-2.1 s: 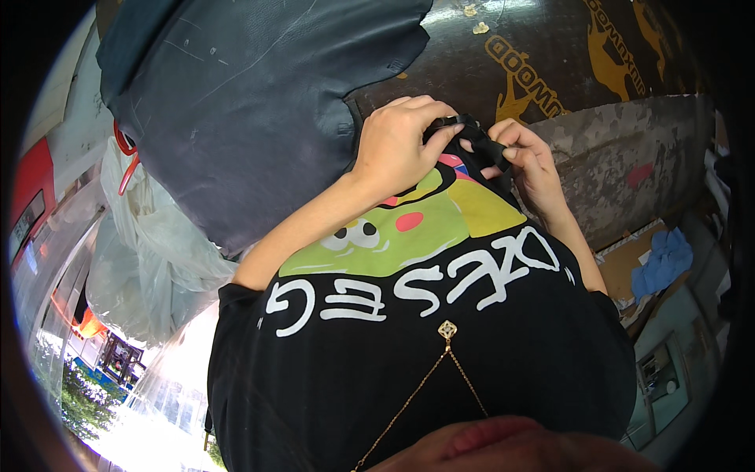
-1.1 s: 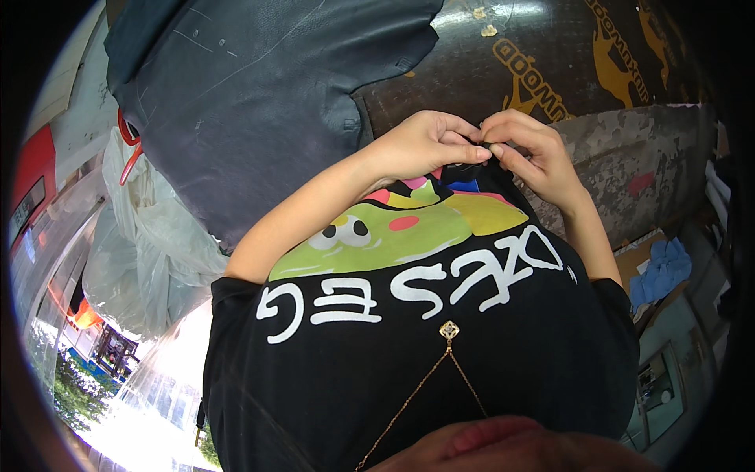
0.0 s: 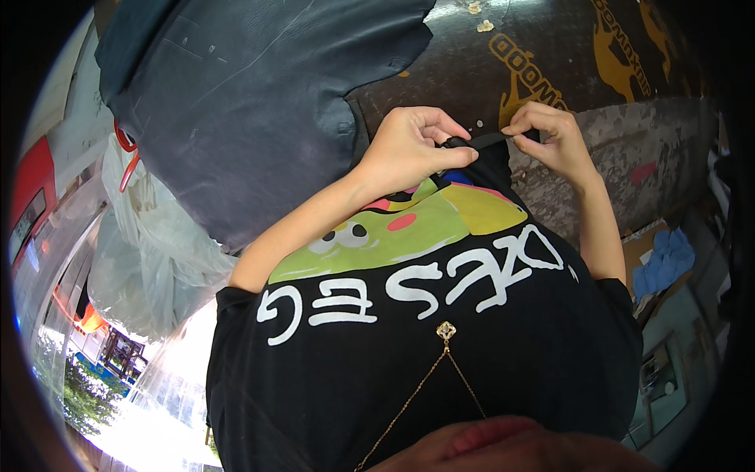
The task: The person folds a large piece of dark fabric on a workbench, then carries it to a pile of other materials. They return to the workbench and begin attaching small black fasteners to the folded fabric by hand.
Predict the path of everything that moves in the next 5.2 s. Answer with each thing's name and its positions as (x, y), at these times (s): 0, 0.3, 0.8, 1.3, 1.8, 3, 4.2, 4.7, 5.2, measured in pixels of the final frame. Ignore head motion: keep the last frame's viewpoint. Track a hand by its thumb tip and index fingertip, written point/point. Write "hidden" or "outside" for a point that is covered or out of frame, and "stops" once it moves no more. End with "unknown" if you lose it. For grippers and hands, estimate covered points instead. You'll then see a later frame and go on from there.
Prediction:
black strap with buckle: (481, 142) (477, 142) (430, 150) (429, 151) (417, 154) (414, 143) (403, 155) (407, 160) (424, 194)
left hand: (468, 158)/(464, 142) (464, 148)/(460, 140) (391, 106)/(418, 95) (343, 78)/(411, 85) (402, 166)/(399, 153) (388, 134)/(388, 122) (369, 156)/(362, 132) (333, 211)/(298, 194) (365, 274)/(357, 269)
right hand: (515, 142)/(513, 133) (484, 161)/(474, 133) (444, 154)/(431, 138) (418, 172)/(410, 157) (424, 172)/(407, 142) (417, 156)/(414, 136) (423, 147)/(402, 114) (493, 169)/(480, 154) (517, 223)/(521, 220)

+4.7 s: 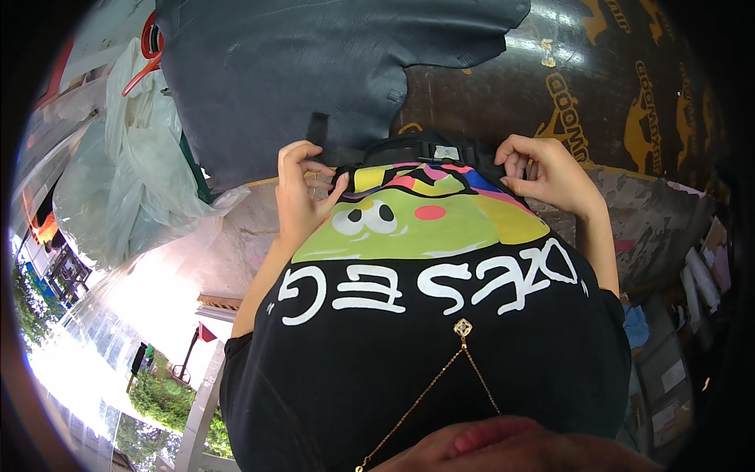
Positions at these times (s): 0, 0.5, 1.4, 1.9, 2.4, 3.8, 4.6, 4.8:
black strap with buckle: (436, 151) (437, 190) (437, 190) (433, 181) (433, 173) (406, 103) (417, 112) (415, 112)
left hand: (343, 176)/(317, 146) (337, 257)/(330, 250) (357, 205)/(354, 193) (410, 204)/(404, 195) (410, 175)/(413, 181) (383, 102)/(390, 110) (325, 118)/(344, 123) (358, 142)/(367, 154)
right hand: (514, 185)/(507, 168) (510, 246)/(513, 245) (494, 208)/(490, 197) (445, 206)/(446, 189) (436, 198)/(438, 187) (392, 85)/(398, 97) (407, 92)/(412, 98) (411, 92)/(416, 98)

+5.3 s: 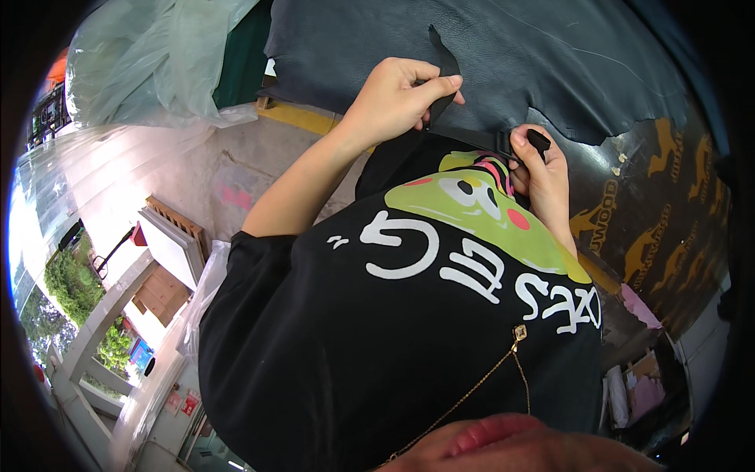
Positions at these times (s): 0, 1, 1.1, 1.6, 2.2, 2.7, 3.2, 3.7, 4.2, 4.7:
black strap with buckle: (495, 140) (509, 135) (510, 133) (520, 129) (517, 135) (511, 145) (518, 151) (501, 125) (496, 131) (494, 132)
left hand: (459, 81)/(457, 103) (526, 78)/(517, 93) (540, 76)/(529, 90) (582, 96)/(566, 101) (518, 144)/(500, 155) (517, 122)/(497, 150) (522, 131)/(507, 157) (506, 95)/(509, 106) (465, 121)/(473, 122) (484, 153)/(481, 126)
right hand: (514, 135)/(513, 135) (527, 129)/(523, 127) (527, 128)/(524, 126) (537, 130)/(538, 130) (533, 134)/(535, 128) (555, 127)/(540, 133) (557, 138)/(551, 136) (515, 118)/(512, 111) (526, 127)/(521, 117) (533, 147)/(544, 126)

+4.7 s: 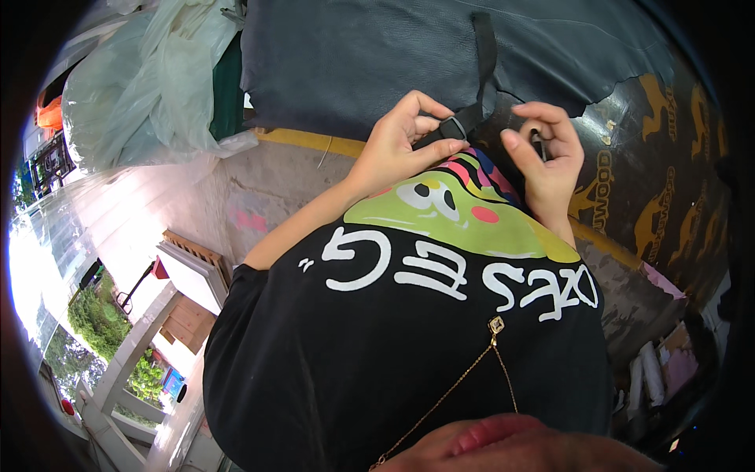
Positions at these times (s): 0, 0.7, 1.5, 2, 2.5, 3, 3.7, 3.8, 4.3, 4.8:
black strap with buckle: (462, 124) (456, 138) (456, 146) (458, 143) (467, 143) (455, 131) (449, 122) (448, 123) (443, 116) (437, 120)
left hand: (457, 148)/(451, 120) (459, 158)/(446, 122) (461, 167)/(451, 129) (456, 169)/(454, 134) (450, 151)/(447, 137) (425, 114)/(435, 124) (404, 91)/(421, 101) (417, 100)/(429, 118) (363, 73)/(387, 79) (379, 90)/(396, 96)
right hand: (502, 132)/(511, 107) (469, 129)/(467, 132) (467, 144)/(458, 137) (464, 148)/(466, 147) (458, 162)/(458, 131) (450, 153)/(454, 120) (453, 139)/(452, 116) (453, 141)/(451, 117) (454, 136)/(454, 112) (451, 146)/(451, 115)

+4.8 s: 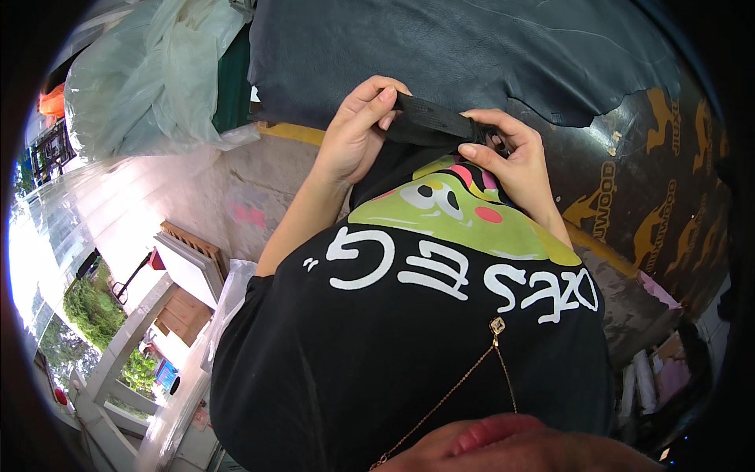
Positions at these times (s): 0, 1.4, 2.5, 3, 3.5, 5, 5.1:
black strap with buckle: (448, 124) (455, 134) (477, 149) (474, 151) (477, 143) (505, 159) (507, 154)
left hand: (392, 91)/(408, 98) (374, 70)/(384, 99) (492, 174)/(490, 142) (463, 168)/(461, 142) (454, 146)/(449, 146) (490, 170)/(494, 166) (498, 160)/(502, 167)
right hand: (461, 150)/(461, 119) (484, 127)/(474, 123) (492, 136)/(501, 126) (493, 133)/(501, 126) (500, 120)/(499, 120) (516, 121)/(513, 118) (511, 125)/(516, 116)

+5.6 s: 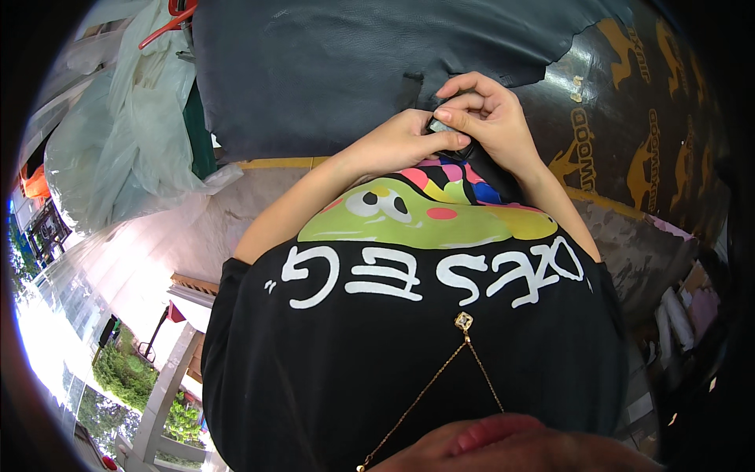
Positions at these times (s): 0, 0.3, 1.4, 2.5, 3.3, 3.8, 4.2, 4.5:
black strap with buckle: (448, 132) (448, 136) (486, 147) (482, 144) (485, 153) (478, 151) stops
left hand: (468, 138)/(450, 153) (458, 123)/(458, 140) (483, 138)/(469, 146) (486, 156)/(464, 156) (487, 153)/(473, 150) (488, 137)/(464, 156) (484, 145)/(458, 156) (484, 136)/(463, 155)
right hand: (442, 113)/(442, 95) (479, 115)/(481, 103) (502, 163)/(514, 162) (494, 156)/(505, 144) (492, 150)/(485, 148) (486, 147)/(479, 147) (488, 157)/(496, 152) (491, 153)/(494, 149)

